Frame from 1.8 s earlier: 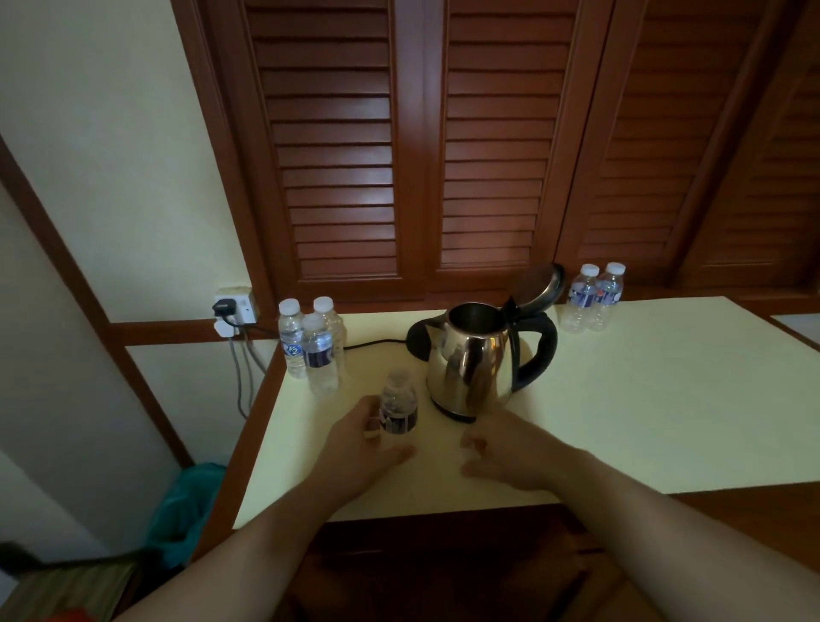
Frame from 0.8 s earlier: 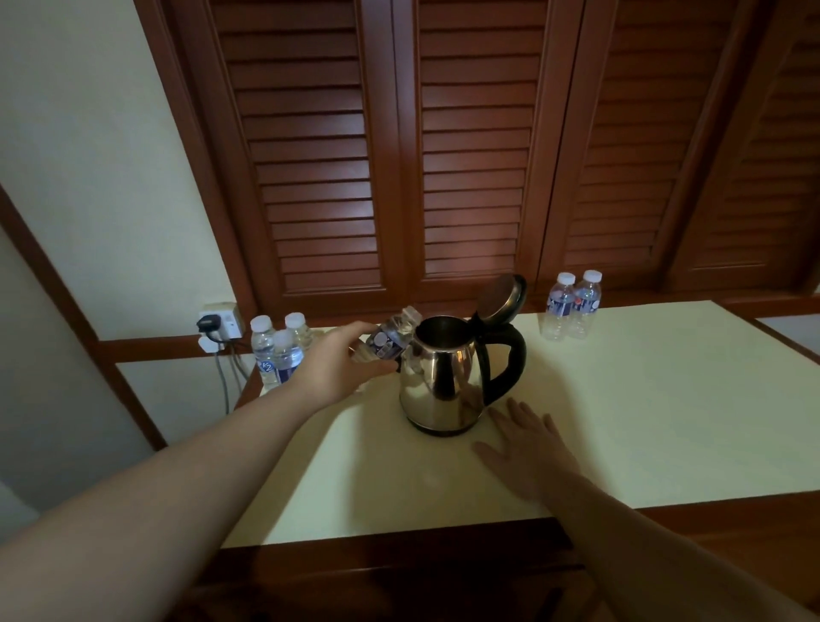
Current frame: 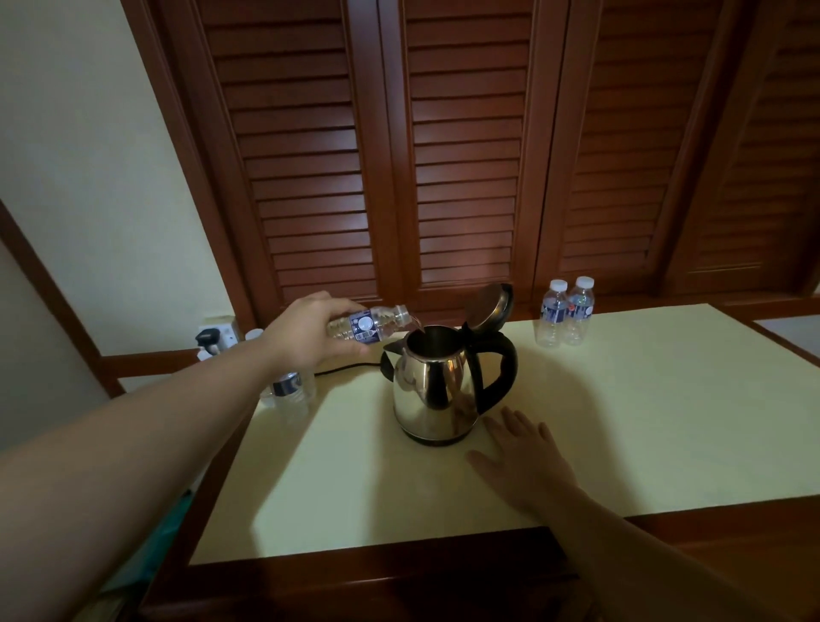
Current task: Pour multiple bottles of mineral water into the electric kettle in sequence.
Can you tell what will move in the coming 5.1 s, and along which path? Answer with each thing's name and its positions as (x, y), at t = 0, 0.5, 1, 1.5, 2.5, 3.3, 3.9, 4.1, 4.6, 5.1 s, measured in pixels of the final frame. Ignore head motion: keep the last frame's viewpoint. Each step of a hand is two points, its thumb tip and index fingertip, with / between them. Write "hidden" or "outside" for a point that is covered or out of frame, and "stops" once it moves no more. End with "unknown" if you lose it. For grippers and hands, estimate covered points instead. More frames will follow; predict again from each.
clear water bottle with blue label: (363, 326) (361, 324) (362, 321) (363, 321) (386, 310) (390, 313) (358, 389) (353, 421) (349, 442) (365, 447)
white bottle cap: (430, 491) (430, 491) (430, 491) (430, 491) (430, 491) (430, 491) (430, 491) (430, 491) (420, 464) (409, 436)
left hand: (369, 347)/(364, 306) (367, 344)/(367, 304) (365, 342)/(368, 298) (364, 342)/(369, 294) (389, 324)/(390, 287) (397, 321)/(388, 301) (365, 409)/(356, 372) (357, 446)/(354, 399) (352, 465)/(354, 421) (363, 471)/(372, 425)
right hand: (473, 448)/(487, 409) (475, 448)/(488, 410) (475, 447)/(487, 410) (475, 448)/(489, 410) (475, 448)/(489, 410) (476, 447)/(488, 411) (473, 448)/(487, 418) (463, 453)/(469, 443) (412, 461)/(421, 458) (404, 446)/(407, 426)

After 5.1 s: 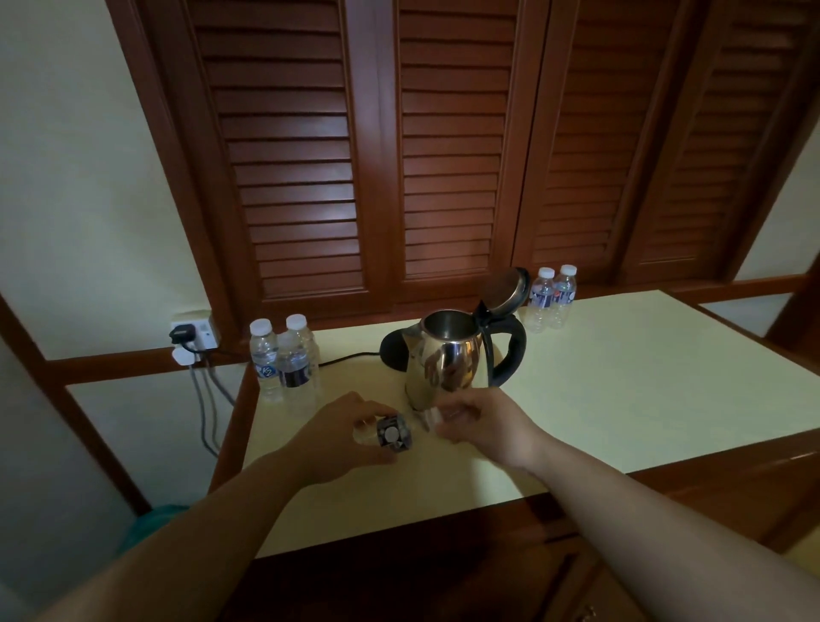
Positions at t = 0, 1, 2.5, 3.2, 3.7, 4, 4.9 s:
clear water bottle with blue label: (391, 431) (459, 418) (580, 318) (575, 308) stops
white bottle cap: (432, 417) (498, 399) (584, 289) (584, 280) stops
left hand: (394, 453)/(396, 409) (472, 439)/(473, 392) (600, 324)/(583, 316) (603, 335)/(578, 328) (559, 421)/(552, 414) (498, 453)/(492, 442) (311, 379)/(275, 368)
right hand: (437, 425)/(434, 407) (502, 402)/(504, 399) (605, 362)/(605, 339) (605, 362)/(604, 338) (593, 374)/(589, 365) (527, 428)/(524, 438) (377, 455)/(379, 425)

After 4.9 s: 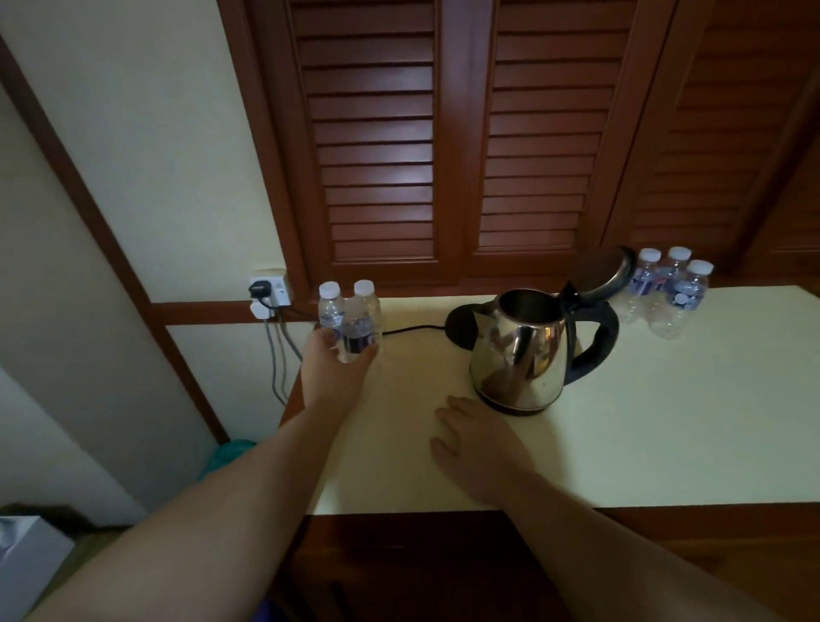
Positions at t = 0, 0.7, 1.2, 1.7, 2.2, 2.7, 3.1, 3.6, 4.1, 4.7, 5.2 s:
clear water bottle with blue label: (357, 339) (394, 384) (422, 412) (424, 412) (425, 410) (424, 409) (428, 381) (457, 305) (457, 296) (454, 279) (456, 276)
white bottle cap: (355, 305) (391, 344) (409, 344) (429, 344) (451, 344) (493, 448) stops
left hand: (374, 347)/(340, 332) (414, 400)/(394, 374) (437, 439)/(426, 414) (437, 440)/(424, 409) (436, 438)/(423, 408) (444, 442)/(416, 393) (449, 400)/(431, 371) (483, 332)/(473, 294) (474, 322)/(475, 278) (463, 301)/(469, 258) (466, 299)/(476, 259)
right hand: (435, 434)/(439, 403) (443, 399)/(441, 387) (395, 375)/(437, 365) (402, 372)/(433, 359) (446, 347)/(439, 336) (489, 456)/(483, 434) (556, 430)/(569, 427) (557, 426)/(561, 385) stops

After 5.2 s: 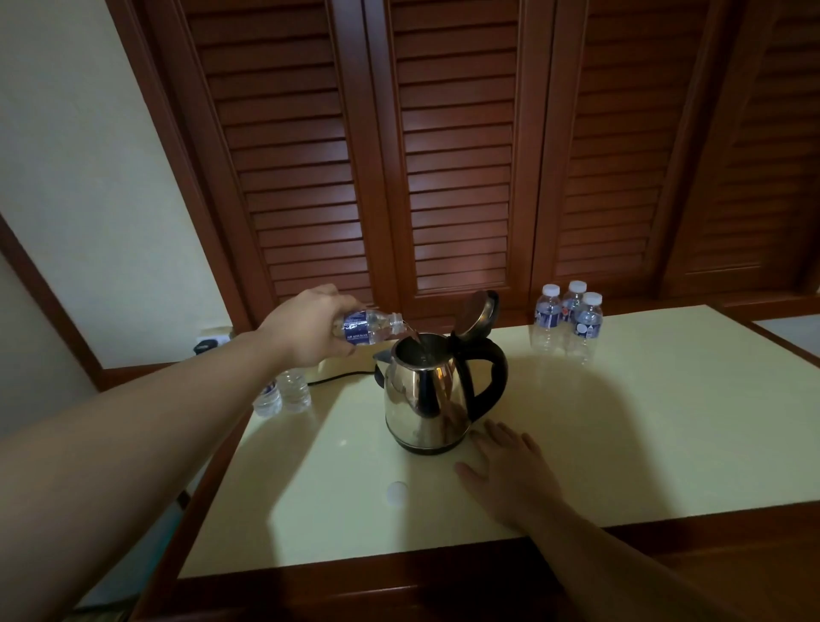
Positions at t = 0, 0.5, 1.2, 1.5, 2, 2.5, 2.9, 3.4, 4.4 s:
clear water bottle with blue label: (355, 327) (354, 323) (359, 318) (364, 314) (375, 316) (378, 318) (359, 325) (300, 428) (326, 457)
white bottle cap: (397, 491) (397, 491) (397, 491) (397, 491) (397, 491) (397, 491) (397, 491) (393, 476) (383, 439)
left hand: (355, 349)/(365, 311) (353, 346)/(365, 308) (351, 337)/(369, 303) (356, 332)/(379, 294) (371, 328)/(394, 287) (374, 329)/(402, 293) (369, 342)/(359, 313) (328, 441)/(319, 419) (352, 475)/(360, 428)
right hand: (460, 460)/(472, 423) (460, 461)/(471, 423) (461, 461)/(472, 423) (461, 460)/(472, 422) (461, 461)/(472, 422) (463, 462)/(472, 424) (461, 461)/(471, 424) (399, 487)/(407, 473) (384, 449)/(384, 427)

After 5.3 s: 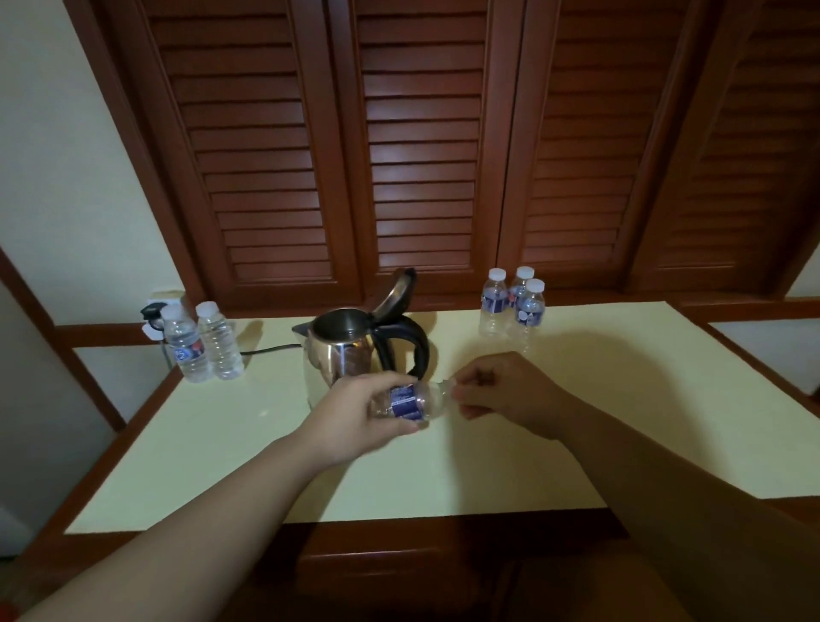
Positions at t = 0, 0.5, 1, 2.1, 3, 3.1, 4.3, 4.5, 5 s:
clear water bottle with blue label: (406, 401) (499, 382) (515, 357) (504, 318) stops
clear water bottle with blue label: (187, 346) (187, 346) (187, 346) (187, 346) (187, 346) (187, 346) (184, 341) (177, 343) (187, 403)
white bottle cap: (451, 389) (535, 372) (550, 348) (503, 289) stops
white bottle cap: (172, 310) (172, 310) (172, 310) (172, 310) (172, 310) (172, 310) (176, 310) (168, 312) (182, 363)
left hand: (417, 424)/(420, 384) (509, 404)/(504, 370) (525, 379)/(517, 345) (519, 338)/(480, 320) (345, 461)/(350, 445) (302, 465)/(310, 447) (196, 357)/(167, 328) (194, 355)/(181, 336) (197, 424)/(186, 398)
right hand: (454, 392)/(450, 388) (526, 358)/(544, 384) (550, 338)/(563, 360) (528, 376)/(534, 354) (375, 432)/(387, 443) (336, 444)/(349, 452) (224, 445)/(253, 414) (223, 446)/(252, 416) (224, 423)/(246, 401)

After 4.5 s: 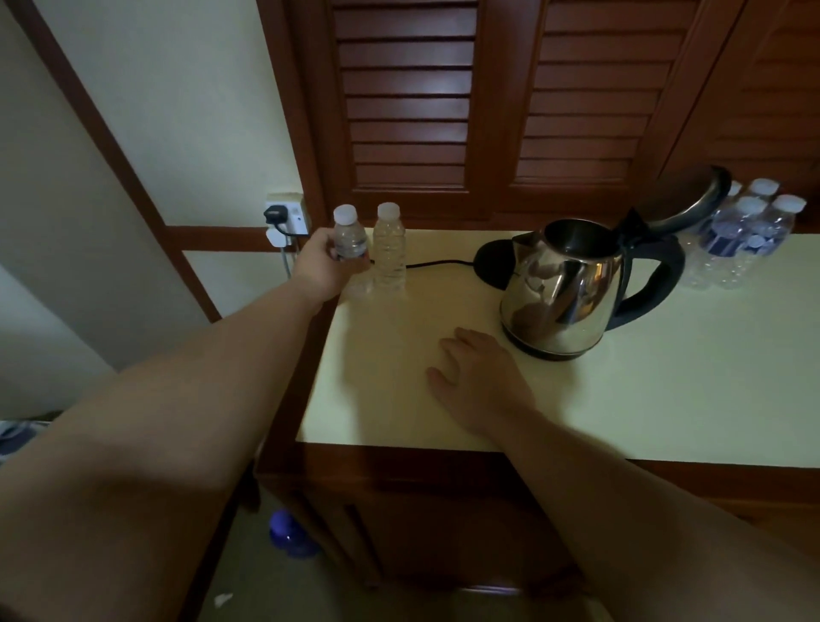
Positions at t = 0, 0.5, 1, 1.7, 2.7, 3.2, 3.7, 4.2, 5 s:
clear water bottle with blue label: (350, 250) (392, 318) (412, 342) (412, 342) (429, 304) (506, 237) (515, 224) (505, 221) (505, 212)
white bottle cap: (345, 213) (389, 273) hidden hidden hidden (495, 379) stops
left hand: (370, 264)/(350, 242) (408, 341)/(388, 312) (430, 367)/(414, 318) (424, 368)/(412, 320) (449, 321)/(428, 296) (531, 253)/(515, 228) (532, 256)/(533, 217) (517, 251)/(523, 202) (518, 244)/(521, 201)
right hand: (430, 366)/(444, 336) (438, 343)/(447, 320) (384, 308)/(428, 293) (391, 304)/(425, 289) (515, 380)/(518, 367) (593, 365)/(610, 325) (596, 361)/(609, 316) stops

